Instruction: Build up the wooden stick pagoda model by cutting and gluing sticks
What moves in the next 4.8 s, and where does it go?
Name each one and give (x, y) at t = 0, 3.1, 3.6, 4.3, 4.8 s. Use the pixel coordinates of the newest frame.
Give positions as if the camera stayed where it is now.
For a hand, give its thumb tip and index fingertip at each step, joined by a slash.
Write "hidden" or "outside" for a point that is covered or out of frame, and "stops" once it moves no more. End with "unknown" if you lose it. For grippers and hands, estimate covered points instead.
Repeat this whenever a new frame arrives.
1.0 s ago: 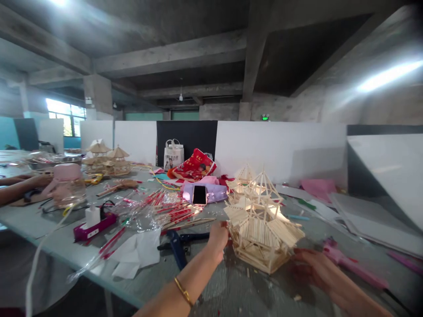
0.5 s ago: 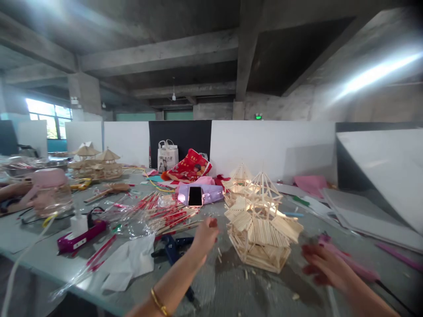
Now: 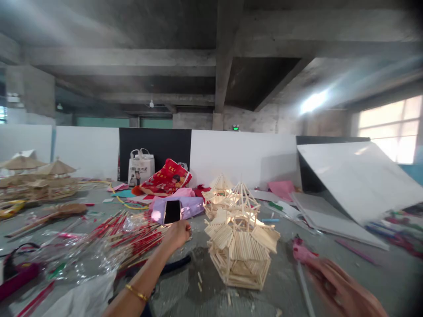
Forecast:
left hand: (190, 231)/(190, 232) (196, 232)/(195, 236) (196, 235)/(196, 239) (191, 232)/(192, 233) (191, 235)/(193, 238)

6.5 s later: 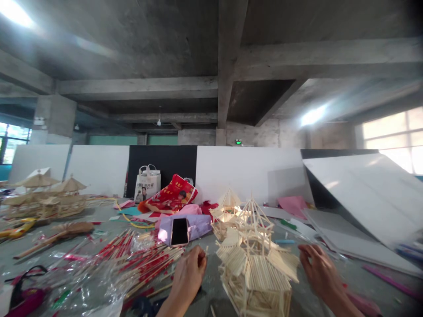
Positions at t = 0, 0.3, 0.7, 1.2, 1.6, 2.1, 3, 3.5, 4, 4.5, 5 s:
short wooden stick piece: (207, 250) (207, 251) (208, 254) (209, 256) (207, 253) (207, 252) (248, 215) stops
left hand: (201, 258)/(203, 260) (201, 260)/(204, 262) (204, 263)/(206, 266) (204, 264)/(206, 267) (202, 261)/(204, 265) (202, 260)/(203, 264) (250, 217)/(248, 220) (249, 215)/(248, 218) stops
right hand: (301, 254)/(299, 248) (301, 255)/(298, 249) (302, 255)/(299, 250) (303, 256)/(299, 251) (303, 256)/(299, 251) (303, 256)/(299, 252) (303, 257)/(296, 254) (302, 257)/(297, 256) stops

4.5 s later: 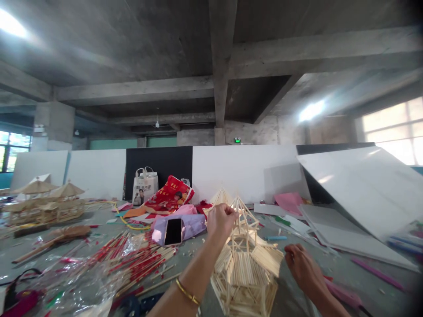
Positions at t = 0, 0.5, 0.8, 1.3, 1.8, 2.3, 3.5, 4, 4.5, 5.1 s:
long wooden stick: (159, 284) (159, 284) (159, 284) (159, 284) (159, 284) (159, 284) (159, 284) (159, 284) (159, 284) (159, 263)
left hand: (237, 213)/(235, 215) (235, 212)/(234, 214) (235, 212)/(233, 214) (236, 213)/(234, 213) (237, 212)/(234, 213) (234, 219)/(231, 218) (154, 256)/(157, 254) (165, 270)/(167, 269) (165, 273)/(166, 275) (162, 265)/(163, 267)

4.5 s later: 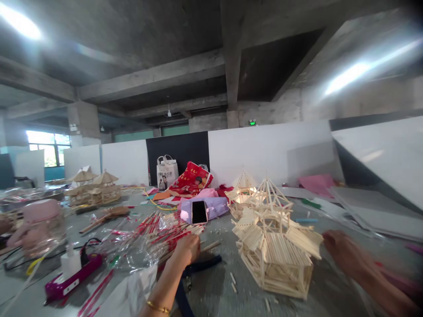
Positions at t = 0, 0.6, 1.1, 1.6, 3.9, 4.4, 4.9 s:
long wooden stick: (204, 247) (197, 240) (203, 234) (208, 291) hidden (269, 219) (272, 217)
left hand: (197, 247)/(198, 249) (194, 240)/(195, 242) (194, 215)/(195, 222) (215, 267)/(215, 264) unknown
right hand: (326, 239)/(324, 243) (326, 240)/(323, 243) (326, 237)/(322, 238) (327, 237)/(323, 237) (285, 185)/(281, 178) (280, 189)/(275, 183) (280, 190)/(274, 186)

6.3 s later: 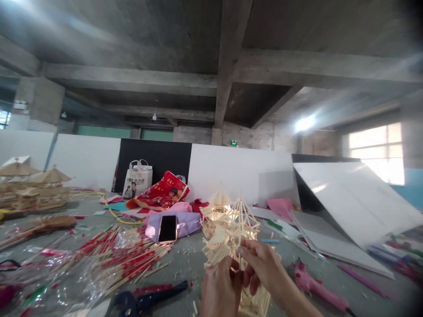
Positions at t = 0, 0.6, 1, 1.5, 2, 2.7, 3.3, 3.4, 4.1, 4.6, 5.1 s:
right hand: (237, 246)/(236, 250) (241, 233)/(240, 248) (242, 235)/(240, 247) (239, 237)/(237, 243) (240, 236)/(237, 241) (239, 236)/(236, 242) (237, 235)/(234, 241) stops

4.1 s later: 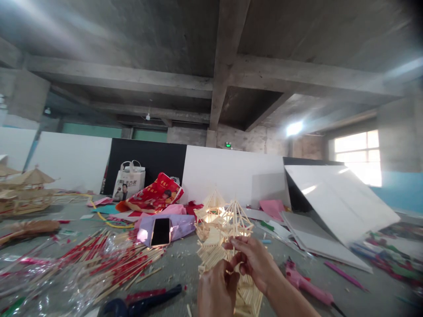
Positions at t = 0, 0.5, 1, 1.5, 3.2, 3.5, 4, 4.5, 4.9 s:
long wooden stick: (234, 243) (234, 243) (234, 243) (234, 244) (227, 255) (206, 266) (177, 278) (152, 291) (147, 300)
left hand: (233, 271)/(234, 277) (232, 271)/(234, 275) (233, 270)/(234, 274) (232, 272)/(235, 277) (220, 269)/(221, 268) (205, 279)/(210, 264) (175, 289)/(184, 274) (151, 295)/(161, 284) (139, 311)/(146, 301)
right hand: (231, 237)/(228, 242) (231, 240)/(229, 241) (231, 239)/(229, 240) (231, 240)/(228, 242) (224, 258)/(218, 266) (202, 276)/(198, 290) (169, 292)/(166, 302) unknown

